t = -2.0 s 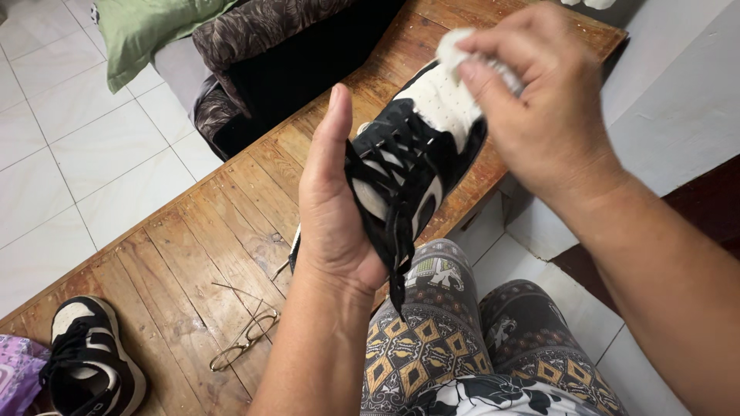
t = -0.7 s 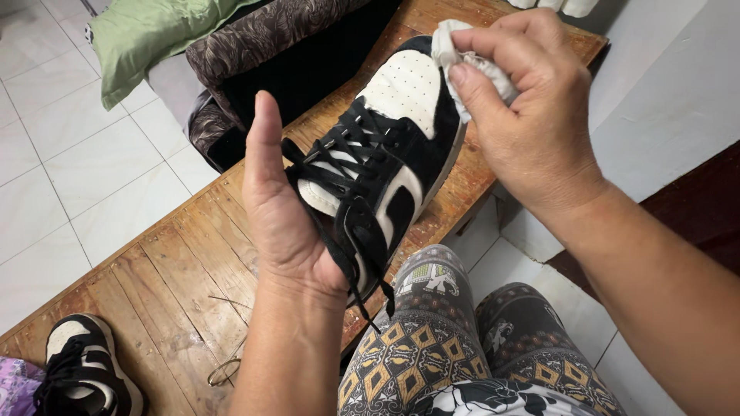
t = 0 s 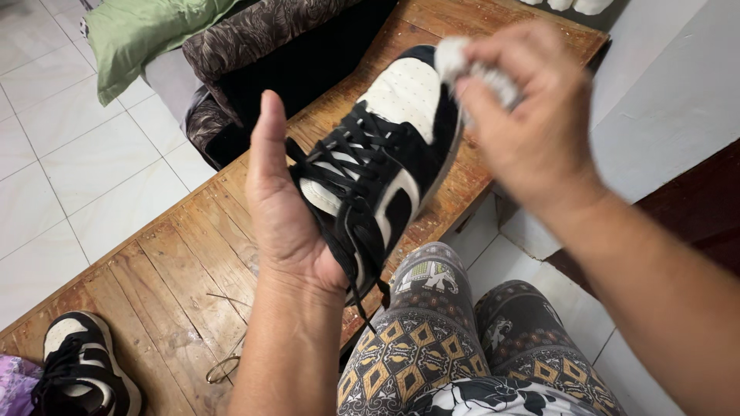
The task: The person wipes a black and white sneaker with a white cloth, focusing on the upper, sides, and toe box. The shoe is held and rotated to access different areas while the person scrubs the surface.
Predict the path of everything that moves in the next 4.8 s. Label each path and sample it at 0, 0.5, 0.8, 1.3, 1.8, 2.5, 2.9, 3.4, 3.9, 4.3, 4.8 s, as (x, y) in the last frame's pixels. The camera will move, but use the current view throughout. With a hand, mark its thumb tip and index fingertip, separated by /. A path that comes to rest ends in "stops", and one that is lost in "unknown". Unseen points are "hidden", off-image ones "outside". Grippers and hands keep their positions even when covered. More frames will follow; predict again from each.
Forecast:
black and white sneaker: (372, 176) (373, 172) (368, 174) (372, 177) (376, 185) (375, 180) (375, 173) (375, 168) (388, 162) (402, 150) (403, 157)
crumpled white cloth: (472, 69) (465, 71) (451, 119) (448, 122) (442, 122) (395, 171) (389, 183) (391, 173) (413, 135) (398, 143) (391, 138)
left hand: (260, 91)/(379, 105) (258, 99)/(377, 101) (250, 101)/(371, 99) (257, 110)/(371, 106) (266, 114)/(372, 113) (265, 114)/(367, 106) (264, 110)/(356, 105) (266, 101)/(366, 98) (358, 120)/(386, 115) (321, 89)/(395, 89) (323, 97)/(388, 93)
right hand: (461, 78)/(460, 59) (459, 79)/(457, 69) (430, 120)/(438, 108) (438, 125)/(437, 121) (432, 127)/(430, 117) (405, 175)/(397, 159) (393, 191)/(384, 179) (393, 182)/(387, 171) (401, 132)/(399, 119) (395, 149)/(389, 135) (395, 144)/(394, 137)

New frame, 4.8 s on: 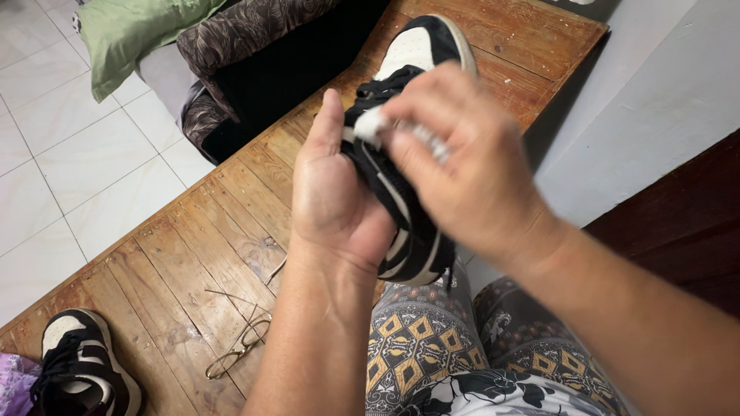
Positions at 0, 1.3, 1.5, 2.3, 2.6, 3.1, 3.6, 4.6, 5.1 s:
black and white sneaker: (405, 148) (389, 152) (391, 144) (398, 139) (398, 146) (398, 144) (383, 129) (387, 134) (409, 149)
crumpled white cloth: (393, 128) (410, 118) (391, 139) (418, 117) (420, 115) (425, 106) (411, 115) (410, 151) (392, 138)
left hand: (324, 86)/(390, 82) (315, 95)/(379, 87) (313, 94)/(374, 82) (319, 99)/(391, 84) (322, 92)/(387, 82) (375, 129)/(391, 114) (352, 107)/(383, 102) (337, 102)/(379, 88) (348, 99)/(394, 86)
right hand: (397, 134)/(396, 127) (405, 112)/(398, 106) (409, 156)/(403, 146) (411, 120)/(415, 116) (420, 116)/(418, 116) (420, 106)/(416, 96) (414, 119)/(411, 114) (407, 154)/(400, 144) (398, 148)/(386, 140)

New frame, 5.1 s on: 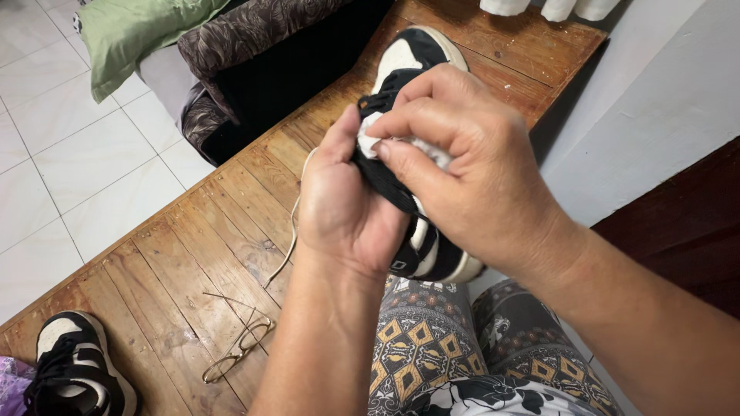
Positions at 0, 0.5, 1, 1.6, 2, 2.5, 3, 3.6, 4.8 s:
black and white sneaker: (407, 150) (397, 136) (394, 129) (395, 133) (392, 128) (377, 124) (371, 134) (378, 143) (377, 144)
crumpled white cloth: (391, 140) (397, 156) (414, 164) (421, 89) (431, 88) (420, 98) (414, 147) (445, 70) (443, 95)
left hand: (347, 101)/(393, 88) (329, 96)/(381, 80) (351, 96)/(381, 89) (370, 125)/(391, 101) (356, 118)/(386, 105) (363, 111)/(369, 92) (358, 126)/(371, 104) (353, 130)/(371, 122) (350, 134)/(362, 124)
right hand: (396, 150)/(384, 141) (399, 168)/(390, 156) (395, 158)/(383, 147) (417, 93)/(409, 81) (420, 92)/(421, 73) (414, 105)/(413, 80) (414, 149)/(406, 131) (447, 79)/(438, 67) (431, 99)/(424, 85)

